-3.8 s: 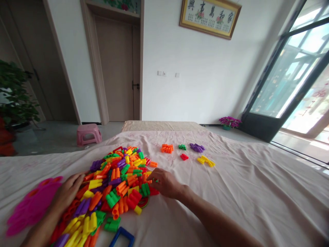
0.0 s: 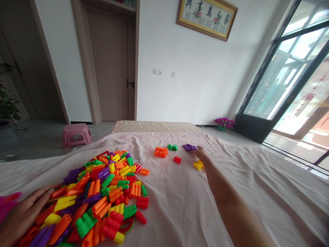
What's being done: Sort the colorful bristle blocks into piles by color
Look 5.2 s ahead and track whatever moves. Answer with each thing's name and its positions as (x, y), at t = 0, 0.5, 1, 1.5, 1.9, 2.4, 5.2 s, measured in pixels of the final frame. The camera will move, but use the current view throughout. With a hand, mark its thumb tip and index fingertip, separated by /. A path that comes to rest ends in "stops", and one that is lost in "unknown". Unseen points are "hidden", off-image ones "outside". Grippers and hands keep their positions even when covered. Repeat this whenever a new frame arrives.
orange plastic block: hidden hidden (137, 168) (144, 168) (151, 167) (154, 160) (154, 160)

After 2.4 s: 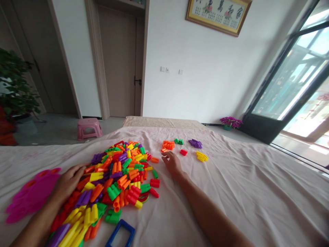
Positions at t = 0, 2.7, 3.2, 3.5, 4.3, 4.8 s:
green plastic block: hidden (137, 165) (144, 163) (143, 160) (138, 163) (133, 167)
yellow plastic block: hidden hidden (138, 167) (138, 166) (134, 169) (128, 173)
left hand: (84, 167)/(88, 165) (85, 167)/(89, 165) (84, 167)/(89, 165) (82, 162)/(84, 159) (120, 162)/(121, 162) (127, 168)/(126, 169)
right hand: (164, 158)/(162, 154) (142, 167)/(142, 165) (148, 164)/(148, 163) (147, 159)/(148, 159) (143, 160)/(144, 160) (138, 164)/(141, 163)

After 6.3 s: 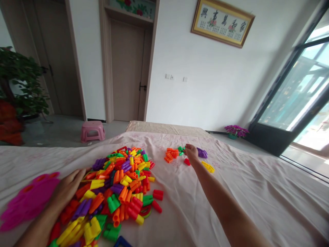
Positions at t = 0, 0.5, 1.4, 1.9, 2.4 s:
green plastic block: (148, 200) (148, 200) (182, 150) stops

